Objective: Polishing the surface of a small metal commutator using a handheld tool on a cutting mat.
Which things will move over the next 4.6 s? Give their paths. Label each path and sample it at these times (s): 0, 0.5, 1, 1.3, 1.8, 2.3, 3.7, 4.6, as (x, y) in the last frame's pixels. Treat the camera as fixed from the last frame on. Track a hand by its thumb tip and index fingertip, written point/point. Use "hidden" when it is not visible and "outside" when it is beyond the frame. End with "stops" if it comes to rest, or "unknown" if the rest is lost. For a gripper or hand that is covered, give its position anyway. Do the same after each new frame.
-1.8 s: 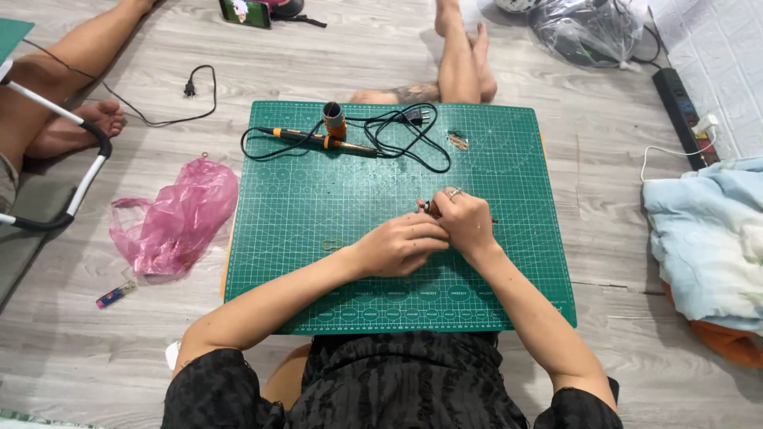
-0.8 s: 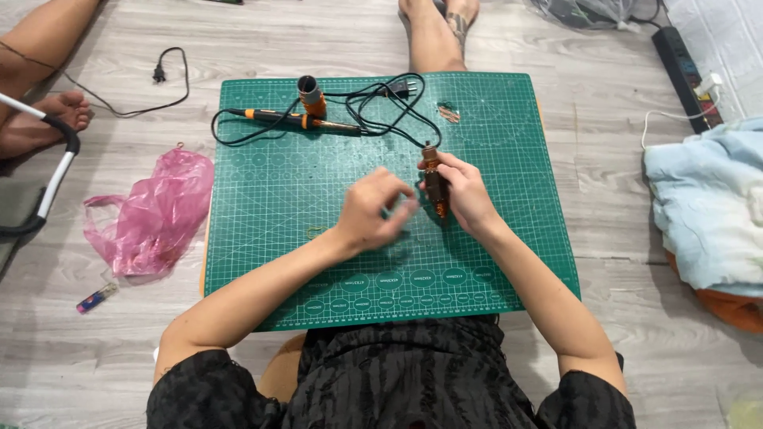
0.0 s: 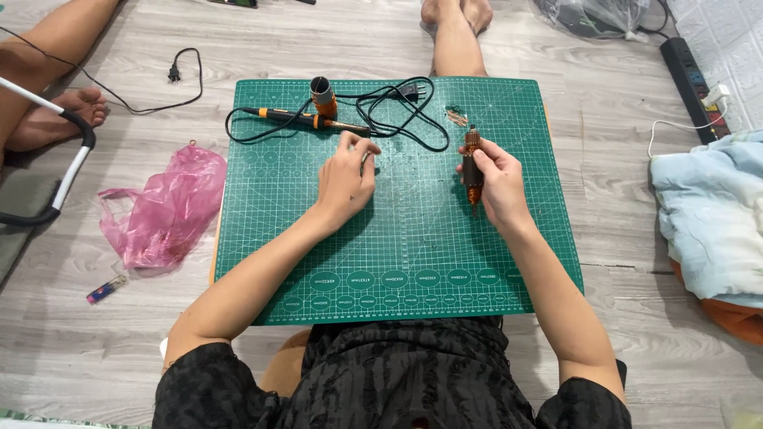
copper-wound motor armature with commutator: (472, 168) (436, 174) (429, 169) (428, 169) (419, 176) (429, 176) (409, 181) (403, 167)
left hand: (371, 157)/(376, 154) (416, 193)/(425, 198) (432, 195)/(428, 143) (435, 190)/(428, 149) (417, 182)/(431, 149) (425, 179)/(444, 159) (415, 174)/(426, 162) (408, 162)/(411, 155)
right hand: (477, 152)/(468, 138) (439, 164)/(433, 148) (433, 161)/(432, 145) (438, 156)/(435, 145) (432, 171)/(431, 162) (444, 172)/(441, 172) (457, 167)/(441, 167) (453, 175)/(436, 175)

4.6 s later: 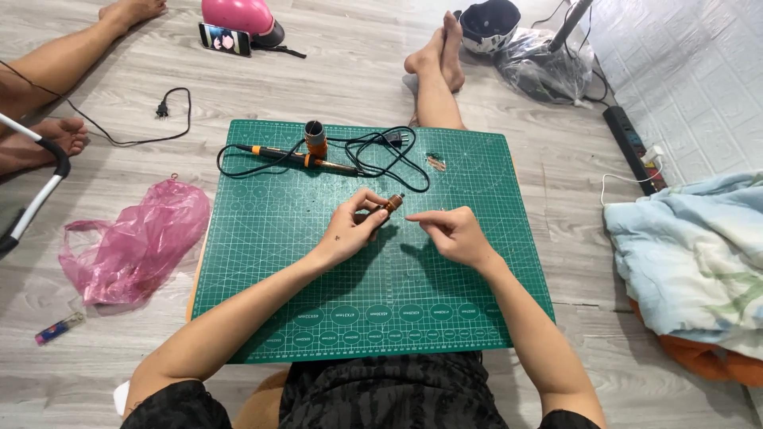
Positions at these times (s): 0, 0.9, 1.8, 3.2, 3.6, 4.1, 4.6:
copper-wound motor armature with commutator: (379, 214) (351, 184) (398, 272) (398, 264) (399, 260) stops
left hand: (384, 210)/(386, 204) (358, 183)/(357, 168) (402, 271)/(412, 257) (410, 268)/(410, 257) (407, 264)/(409, 254) stops
right hand: (424, 221)/(410, 220) (440, 204)/(423, 198) (421, 215)/(417, 214) (412, 235)/(415, 230) (455, 233)/(457, 229) (452, 227)/(453, 227) (470, 234)/(472, 239)

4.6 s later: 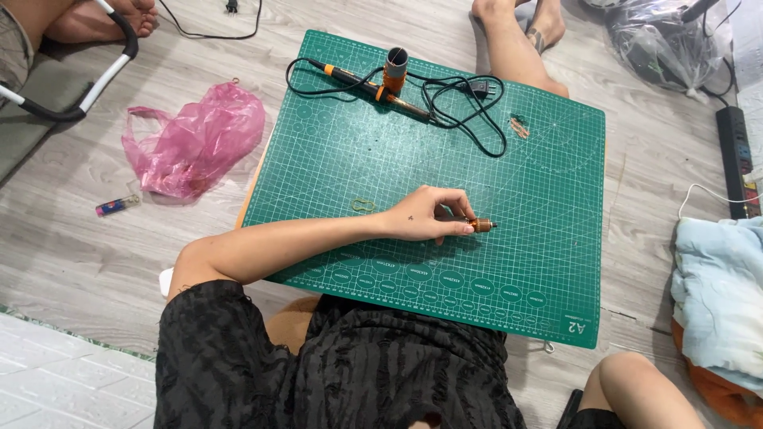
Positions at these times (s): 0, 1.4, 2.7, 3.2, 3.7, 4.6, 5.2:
copper-wound motor armature with commutator: (460, 223) (437, 209) (443, 223) (435, 182) (447, 214) stops
left hand: (471, 229)/(472, 218) (446, 218)/(446, 205) (452, 231)/(464, 204) (446, 187)/(445, 177) (455, 217)/(467, 197) (454, 234)/(470, 202) (460, 226)/(459, 209)
right hand: (558, 222)/(559, 228) (466, 190)/(463, 194) (466, 200)/(492, 213) (480, 193)/(479, 197) (479, 192)/(463, 193) (471, 201)/(488, 208) (468, 202)/(485, 208)

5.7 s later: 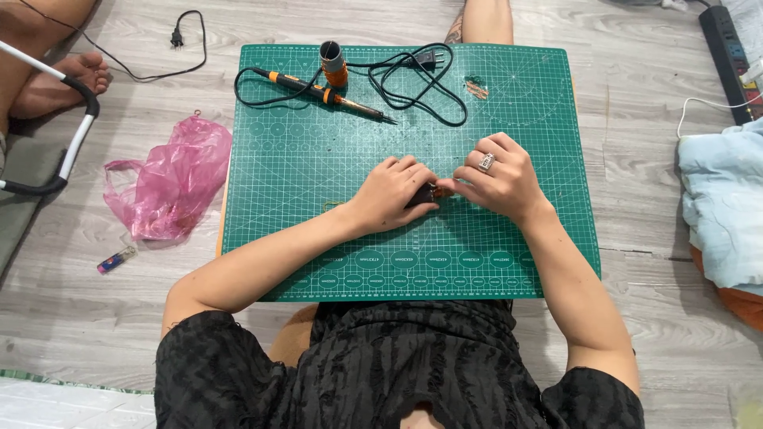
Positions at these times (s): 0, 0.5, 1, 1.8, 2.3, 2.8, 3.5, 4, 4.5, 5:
copper-wound motor armature with commutator: (422, 194) (420, 190) (415, 182) (403, 165) (413, 180) (418, 207) stops
black and orange soldering iron: (327, 95) (327, 95) (327, 95) (327, 95) (327, 95) (327, 95) (339, 101) (346, 104) (357, 109) (370, 114)
left hand: (437, 204)/(434, 181) (435, 196)/(432, 179) (430, 187)/(427, 171) (421, 169)/(412, 154) (428, 186)/(427, 170) (437, 217)/(434, 201) (436, 220)/(434, 204) stops
right hand: (441, 171)/(462, 175) (456, 162)/(458, 155) (460, 163)/(458, 161) (446, 180)/(438, 175) (446, 177)/(440, 178) (441, 174)/(457, 163) (466, 143)/(463, 140) (452, 141)/(460, 119) (453, 146)/(463, 119) (470, 146)/(476, 133)

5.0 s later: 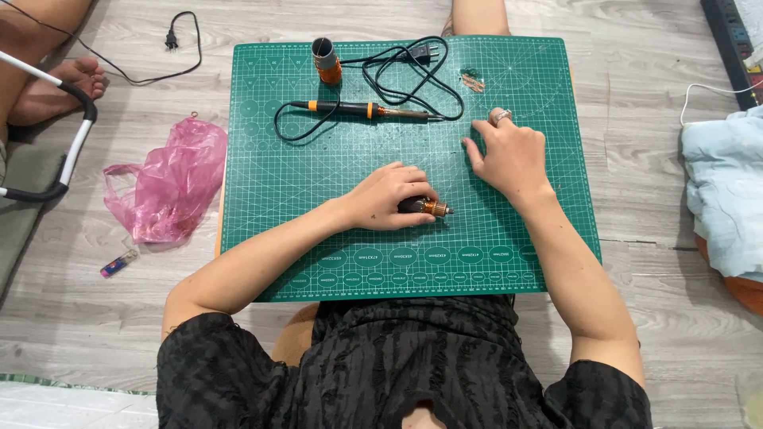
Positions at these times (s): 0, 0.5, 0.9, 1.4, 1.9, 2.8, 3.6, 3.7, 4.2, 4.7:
right hand: (470, 139)/(476, 125) (485, 127)/(461, 121) (483, 128)/(469, 121) (464, 165)/(446, 166) (480, 142)/(459, 137) (479, 138)/(452, 122) (479, 136)/(451, 124) (479, 136)/(452, 124) (486, 130)/(460, 128) (498, 91)/(504, 85)

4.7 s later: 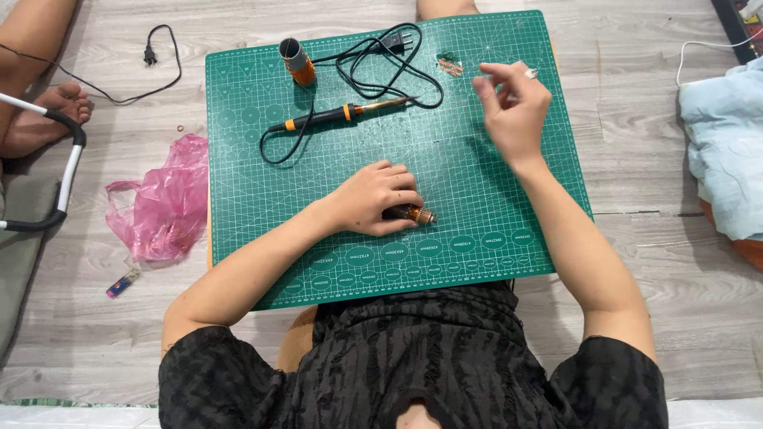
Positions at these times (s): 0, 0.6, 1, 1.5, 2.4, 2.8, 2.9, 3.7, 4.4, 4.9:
black and orange soldering iron: (346, 113) (360, 118) (364, 119) (368, 122) (317, 139) (345, 141) stops
right hand: (474, 76)/(479, 70) (447, 119)/(444, 101) (451, 115)/(437, 99) (448, 117)/(443, 119) (397, 152)/(394, 145) (427, 126)/(422, 128) (429, 125)/(423, 128) (431, 144)/(430, 139) (410, 141)/(412, 139) (408, 140)/(416, 137)

